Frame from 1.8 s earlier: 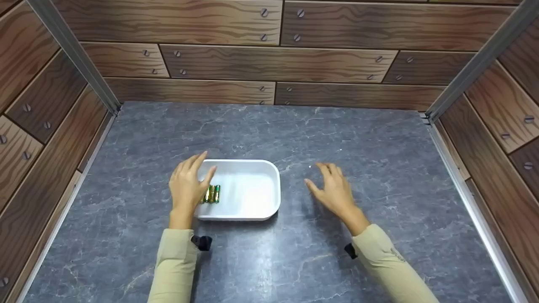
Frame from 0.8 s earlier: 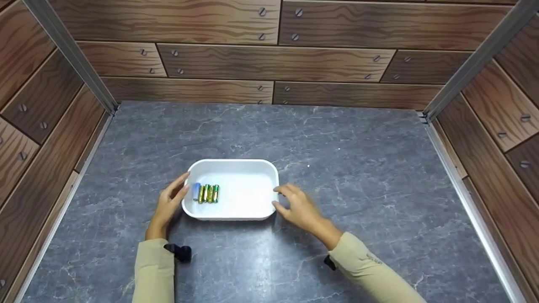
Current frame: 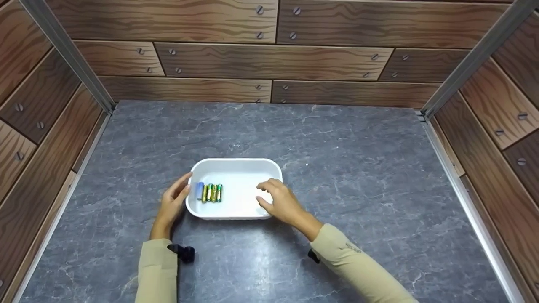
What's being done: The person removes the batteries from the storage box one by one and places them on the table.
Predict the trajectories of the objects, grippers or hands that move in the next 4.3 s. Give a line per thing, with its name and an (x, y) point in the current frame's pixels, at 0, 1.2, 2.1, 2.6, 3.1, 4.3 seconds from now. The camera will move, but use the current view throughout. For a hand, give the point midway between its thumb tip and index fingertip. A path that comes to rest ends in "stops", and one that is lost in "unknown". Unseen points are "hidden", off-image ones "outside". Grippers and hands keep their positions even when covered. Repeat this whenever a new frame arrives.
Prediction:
white plastic storage box: (234, 189) (248, 188) stops
green and gold battery: (220, 193) (220, 193) (233, 190) (234, 190) (235, 188) (258, 181)
left hand: (202, 183) (214, 184) stops
right hand: (265, 196) (247, 195) (241, 196) (241, 196) (242, 193) (264, 187)

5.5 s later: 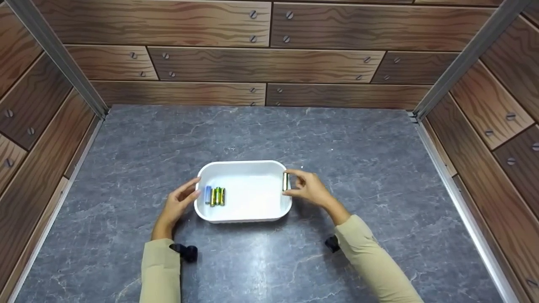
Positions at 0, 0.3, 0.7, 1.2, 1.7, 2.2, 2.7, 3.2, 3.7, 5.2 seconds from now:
green and gold battery: (286, 182) (291, 181) (298, 184) (299, 190) stops
right hand: (290, 186) (297, 186) (303, 188) (304, 194) (307, 196) (307, 197) (307, 194) (303, 187) (287, 190) (250, 201)

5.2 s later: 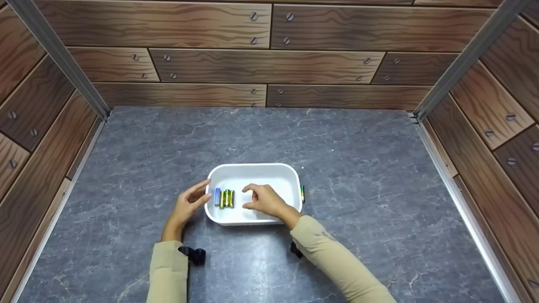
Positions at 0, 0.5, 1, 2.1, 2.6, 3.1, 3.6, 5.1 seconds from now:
gold and green battery: (232, 199) (232, 199) (232, 199) (233, 197) (235, 194) (241, 194) (253, 195) (301, 191)
right hand: (251, 202) (244, 201) (242, 202) (241, 202) (242, 199) (248, 198) (259, 198) (305, 195)

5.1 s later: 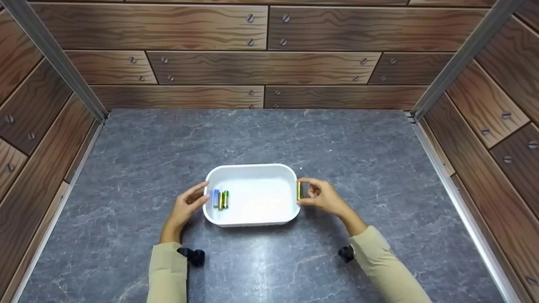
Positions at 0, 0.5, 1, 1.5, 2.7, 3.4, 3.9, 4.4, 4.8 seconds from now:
right hand: (303, 195) (311, 197) (312, 198) (311, 197) (312, 192) (296, 191) (284, 197) (269, 204) (263, 207)

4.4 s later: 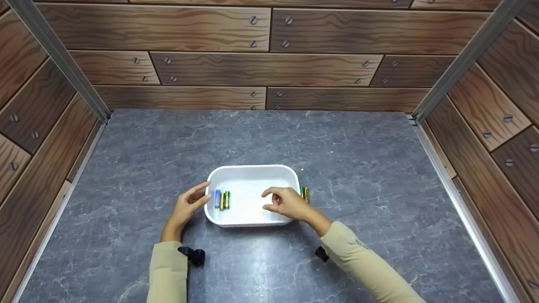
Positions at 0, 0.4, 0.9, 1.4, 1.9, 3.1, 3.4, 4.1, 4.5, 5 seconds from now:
right hand: (271, 205) (264, 208) (256, 208) (245, 208) (240, 203) (236, 203) (236, 203) (239, 200) stops

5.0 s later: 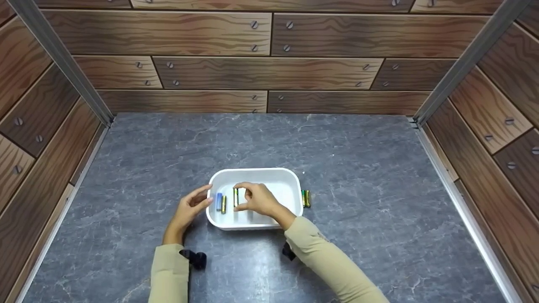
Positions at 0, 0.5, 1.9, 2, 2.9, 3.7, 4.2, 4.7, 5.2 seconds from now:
green and gold battery: (236, 197) (238, 195) (271, 191) (274, 191) (299, 192) (311, 196) stops
right hand: (243, 202) (245, 199) (276, 195) (279, 195) (303, 197) (316, 200) stops

